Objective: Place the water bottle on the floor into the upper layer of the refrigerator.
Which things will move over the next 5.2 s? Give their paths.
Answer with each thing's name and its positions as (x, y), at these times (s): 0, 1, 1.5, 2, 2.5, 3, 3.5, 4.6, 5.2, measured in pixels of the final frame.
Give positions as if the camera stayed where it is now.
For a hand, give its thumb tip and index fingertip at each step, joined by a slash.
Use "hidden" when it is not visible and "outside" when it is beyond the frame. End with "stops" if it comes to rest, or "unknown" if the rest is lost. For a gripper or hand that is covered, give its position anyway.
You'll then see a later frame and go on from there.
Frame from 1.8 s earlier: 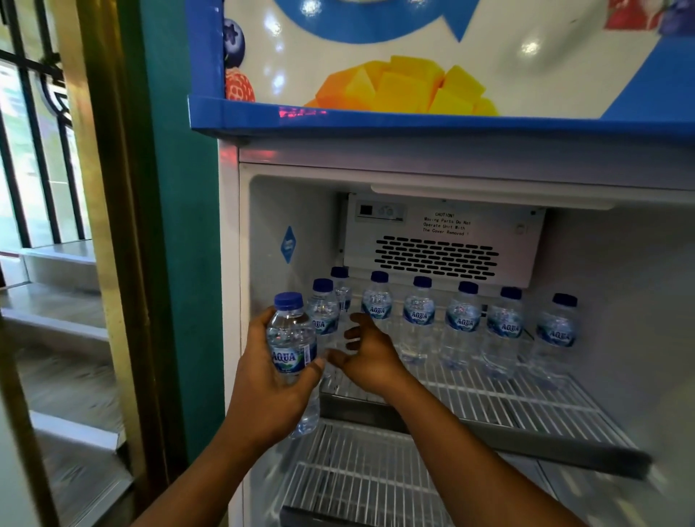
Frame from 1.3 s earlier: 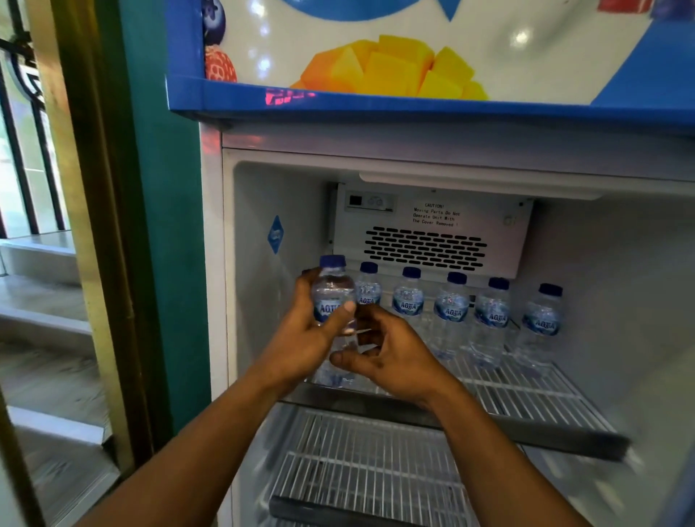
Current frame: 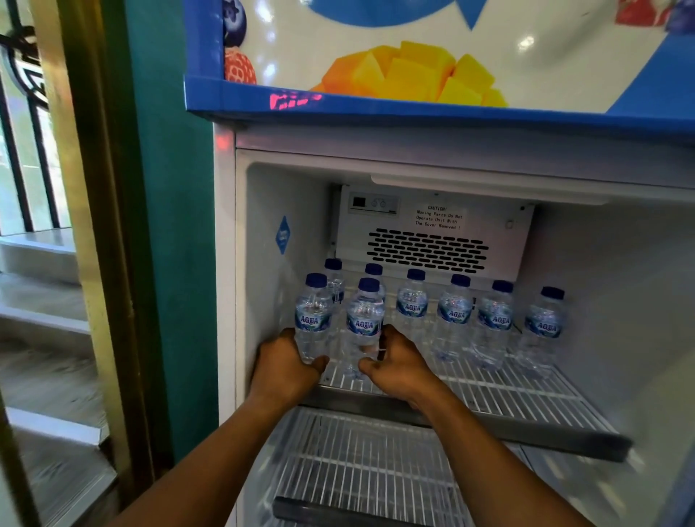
small Aqua water bottle with blue cap: hidden hidden hidden hidden outside outside outside (412, 498) (418, 339)
small Aqua water bottle with blue cap: hidden hidden hidden hidden outside outside outside outside (309, 404)
left hand: (328, 357)/(309, 333) (298, 399)/(286, 361) outside outside outside outside unknown
right hand: (360, 364)/(366, 334) (383, 363)/(389, 332) outside outside outside outside unknown

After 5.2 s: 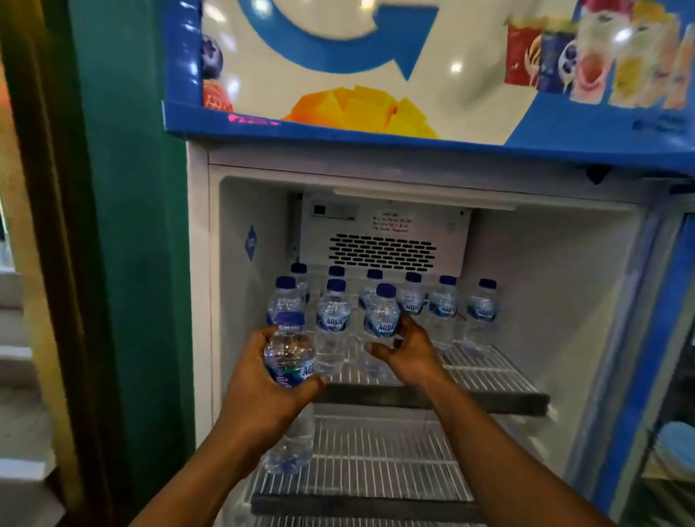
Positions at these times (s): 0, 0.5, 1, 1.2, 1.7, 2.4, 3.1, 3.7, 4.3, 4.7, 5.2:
small Aqua water bottle with blue cap: (289, 389) (333, 380) (358, 359) (378, 345) (423, 329) (416, 331) (417, 322) stops
left hand: (325, 381)/(295, 330) (365, 373)/(336, 325) (392, 345)/(366, 307) (410, 333)/(386, 296) (383, 363)/(370, 345) (381, 363)/(364, 350) (263, 469)/(267, 459) outside outside outside outside
right hand: (366, 345)/(382, 314) (364, 344)/(380, 319) (386, 360)/(378, 338) (378, 377)/(371, 340) (405, 351)/(425, 325) (400, 351)/(421, 330) (293, 455)/(294, 456) outside outside outside outside

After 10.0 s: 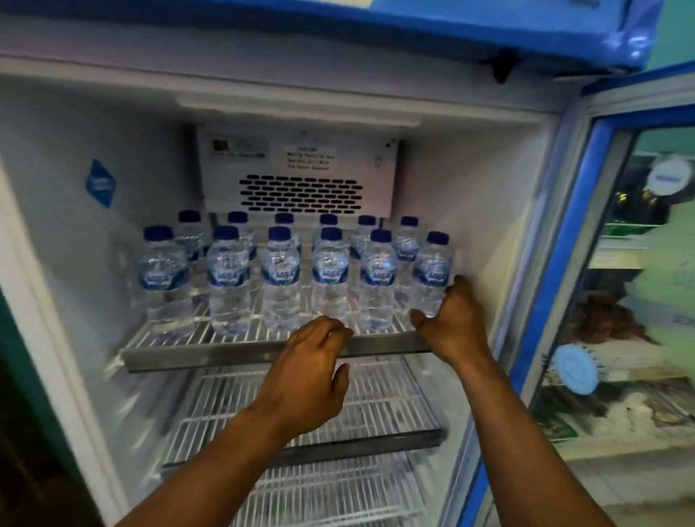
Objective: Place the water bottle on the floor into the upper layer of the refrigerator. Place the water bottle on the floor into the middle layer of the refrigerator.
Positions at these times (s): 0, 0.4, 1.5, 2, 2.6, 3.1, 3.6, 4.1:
small Aqua water bottle with blue cap: hidden hidden outside outside outside outside (208, 386) (213, 379)
small Aqua water bottle with blue cap: hidden hidden outside outside outside (230, 503) (268, 384) (270, 376)
left hand: (348, 369)/(350, 336) (228, 450)/(237, 426) outside outside outside outside/(84, 513) (221, 377)/(209, 369) (224, 404)/(205, 381)
right hand: (411, 312)/(439, 285) (307, 366)/(305, 358) outside outside outside (231, 495)/(247, 455) (259, 382)/(268, 363) (257, 405)/(272, 371)

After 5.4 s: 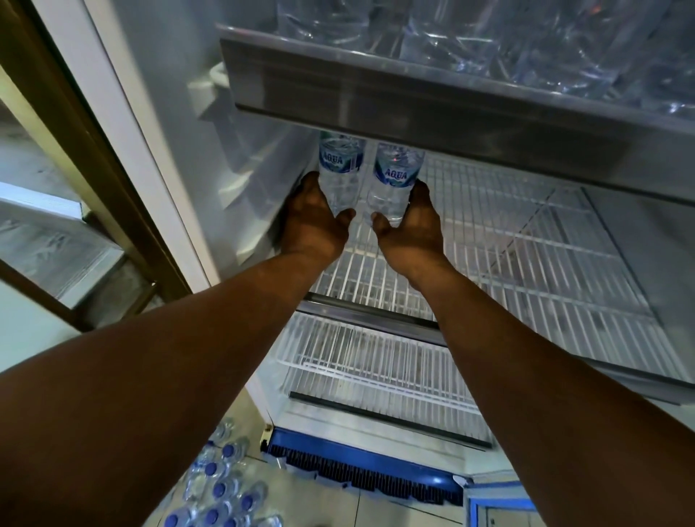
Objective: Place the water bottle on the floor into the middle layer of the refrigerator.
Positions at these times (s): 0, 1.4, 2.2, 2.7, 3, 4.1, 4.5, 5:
small Aqua water bottle with blue cap: outside outside outside outside outside (509, 245) (446, 206) (452, 202)
small Aqua water bottle with blue cap: outside outside outside outside outside (307, 321) (342, 247) (361, 250)
left hand: (350, 205)/(318, 171) outside outside outside outside (341, 371)/(317, 291) (379, 279)/(348, 224) (392, 276)/(365, 225)
right hand: (375, 214)/(401, 180) outside outside/(253, 525) outside outside (466, 245)/(513, 233) (423, 208)/(461, 188) (421, 227)/(464, 202)

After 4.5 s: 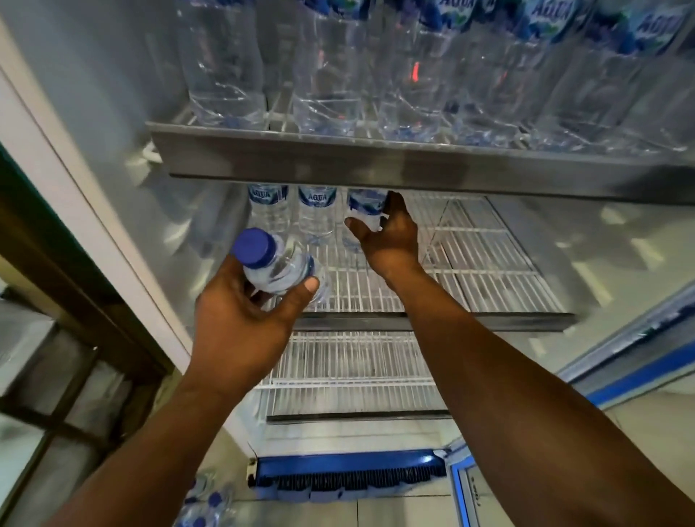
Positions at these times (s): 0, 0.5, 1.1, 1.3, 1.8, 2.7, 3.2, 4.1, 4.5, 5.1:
small Aqua water bottle with blue cap: (280, 266) (297, 265) (305, 256) (309, 254) (326, 247) (421, 218) (412, 213) hidden hidden hidden
left hand: (315, 285)/(282, 247) (327, 281)/(297, 245) (331, 268)/(301, 239) (334, 267)/(305, 239) (347, 267)/(318, 237) (324, 292)/(312, 278) (324, 297)/(310, 285) (182, 486)/(195, 451) outside outside
right hand: (346, 221)/(374, 198) (349, 236)/(380, 209) (353, 240)/(380, 211) (353, 239)/(381, 212) (313, 294)/(328, 244) (394, 237)/(430, 214) (395, 230)/(423, 212) (271, 411)/(266, 404) outside outside

